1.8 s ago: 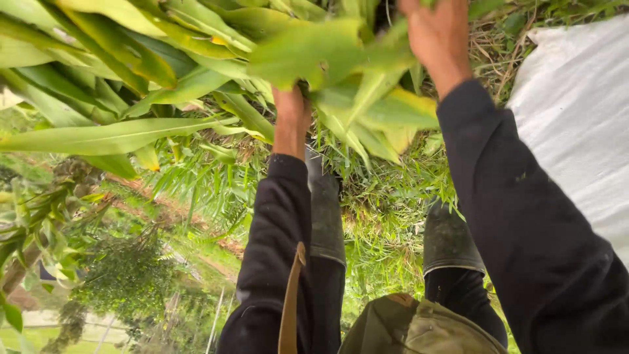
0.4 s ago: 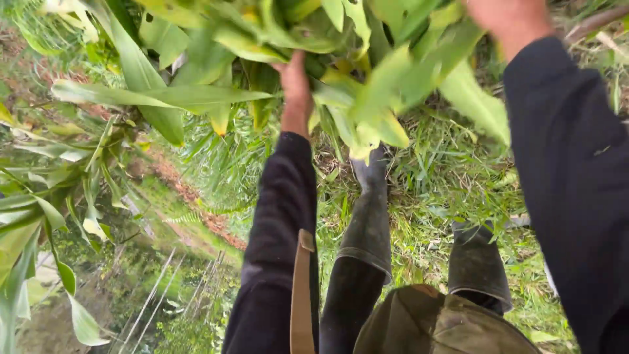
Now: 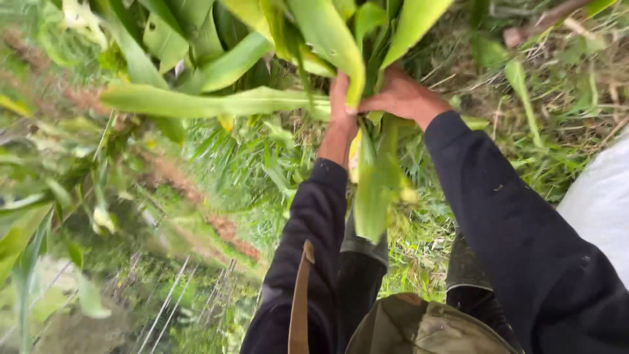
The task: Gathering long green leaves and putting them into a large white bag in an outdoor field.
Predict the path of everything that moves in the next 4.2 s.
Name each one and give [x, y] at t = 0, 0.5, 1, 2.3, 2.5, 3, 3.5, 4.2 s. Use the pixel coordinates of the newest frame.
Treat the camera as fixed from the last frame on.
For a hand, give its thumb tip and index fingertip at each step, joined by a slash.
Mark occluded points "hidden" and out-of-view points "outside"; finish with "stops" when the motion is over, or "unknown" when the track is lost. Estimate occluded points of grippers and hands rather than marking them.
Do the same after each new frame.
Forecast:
bundle of long green leaves: [354, 69] [430, 144] outside hidden hidden outside outside outside
left hand: [340, 68]/[349, 64] [402, 169]/[407, 162] outside/[555, 267] unknown
right hand: [354, 112]/[352, 66] [417, 194]/[430, 118] [572, 316]/[576, 269] unknown

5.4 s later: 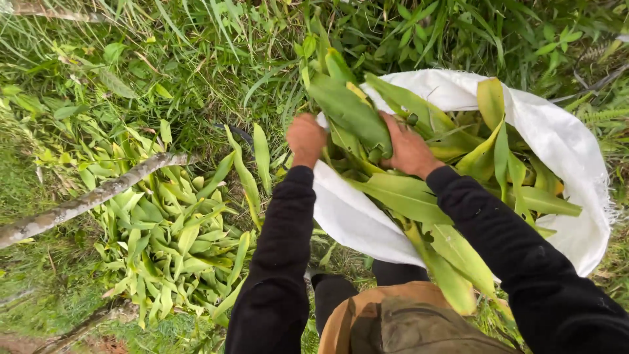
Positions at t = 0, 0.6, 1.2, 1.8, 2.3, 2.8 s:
large white sack: [462, 172] [437, 163] [409, 155] [436, 189] [449, 162] [449, 162]
bundle of long green leaves: [413, 167] [437, 168] [435, 173] [429, 177] [413, 189] hidden
left hand: [314, 124]/[304, 121] [287, 133]/[271, 109] [485, 281]/[549, 243] [455, 233]/[475, 212] [351, 224]/[343, 202] [287, 285]/[284, 281]
right hand: [380, 167]/[384, 110] [405, 138]/[412, 96] [559, 258]/[553, 254] [628, 333]/[608, 339] [475, 228]/[480, 207] [308, 255]/[309, 244]

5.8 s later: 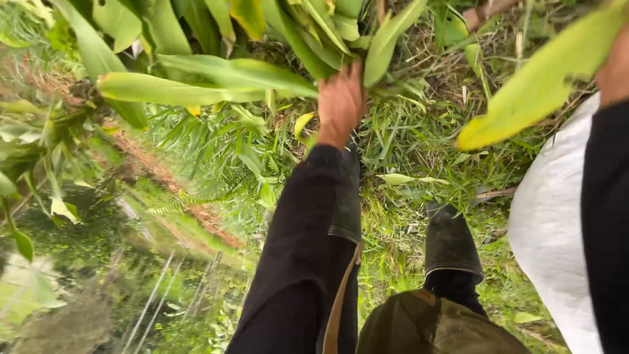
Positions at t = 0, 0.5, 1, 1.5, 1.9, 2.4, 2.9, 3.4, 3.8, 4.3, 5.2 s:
large white sack: [555, 226] [555, 226] [555, 226] [555, 226] [555, 226] [555, 226] [555, 226] [555, 226] [555, 226] outside [596, 173]
bundle of long green leaves: [329, 39] [334, 119] [296, 82] [288, 73] [285, 93] [360, 186] outside hidden hidden outside outside
left hand: [356, 88]/[352, 61] [297, 144]/[296, 139] [232, 118]/[228, 114] [269, 82]/[259, 83] [276, 116]/[293, 101] [401, 221]/[385, 189] outside outside unknown
right hand: [612, 75]/outside [371, 137]/[363, 125] unknown

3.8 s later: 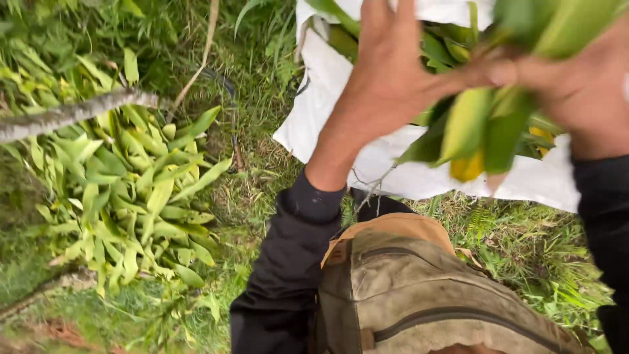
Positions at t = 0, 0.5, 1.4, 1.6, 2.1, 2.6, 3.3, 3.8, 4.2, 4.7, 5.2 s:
large white sack: [432, 118] [452, 114] [323, 122] stops
bundle of long green leaves: [501, 79] [550, 44] [483, 91] [483, 91] [483, 91] hidden hidden hidden hidden hidden hidden
thin forked twig: [374, 187] [374, 187] [374, 187] [384, 187] [324, 184] [211, 317] hidden hidden hidden hidden hidden
small pale green leaf: [309, 209] [309, 209] [309, 209] [309, 209] [309, 209] [309, 209] [309, 209] [274, 214] [218, 245] [179, 215] hidden
left hand: [491, 72]/outside [336, 96]/[323, 94] [370, 186]/[365, 174] [397, 206]/[398, 184] [329, 196]/[328, 186] [239, 308]/[216, 309] [286, 226]/[276, 221] [260, 231]/[261, 228] [212, 260]/[215, 255] [150, 248]/[157, 245] [156, 217]/[162, 226]
right hand: [493, 70]/[500, 56] [531, 8]/outside [445, 188]/[426, 179] [423, 210]/[405, 190] [345, 183]/[329, 170] [287, 222]/[270, 210] [319, 201]/[315, 202] [285, 216]/[286, 217] [231, 255]/[221, 243] [187, 217]/[188, 221] [153, 157]/[156, 139]

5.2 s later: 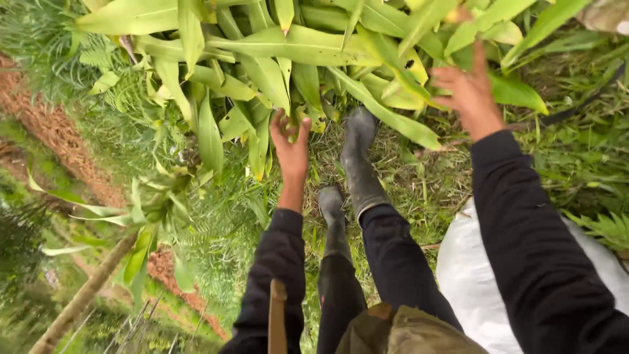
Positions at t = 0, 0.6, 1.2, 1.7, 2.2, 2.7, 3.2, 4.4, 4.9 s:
bundle of long green leaves: [364, 54] [371, 53] [350, 73] [380, 105] [378, 108] [327, 128] [329, 151] outside outside
left hand: [308, 118]/[279, 109] [295, 54]/[260, 67] [294, 66]/[268, 74] [397, 124]/[364, 98] [375, 122]/[351, 109] [316, 138]/[319, 134] [339, 163]/[339, 155] outside outside
right hand: [447, 70]/[480, 40] [440, 26]/[445, 28] [373, 56]/[377, 55] [391, 144]/[389, 134] [368, 176]/[371, 146] [376, 118]/[371, 115] [326, 148]/[328, 125] outside unknown

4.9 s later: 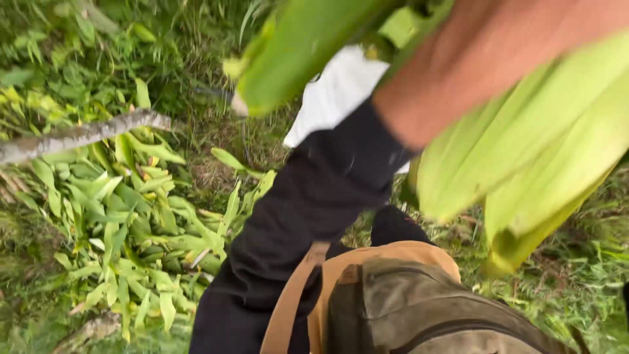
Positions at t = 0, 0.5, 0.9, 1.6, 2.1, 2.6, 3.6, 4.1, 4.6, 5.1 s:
large white sack: [339, 98] [339, 98] [508, 64] [484, 94] [487, 77] [511, 54] outside [523, 38] outside [464, 52]
bundle of long green leaves: [472, 98] outside [429, 54] [438, 96] [436, 88] [431, 84] [456, 118] [486, 82] [441, 105] [438, 93]
left hand: [517, 96]/[444, 16] outside [326, 73]/[316, 85] [295, 119]/[295, 113] [305, 113]/[310, 113] [367, 40]/[334, 7] outside outside outside [572, 134]/[597, 75]

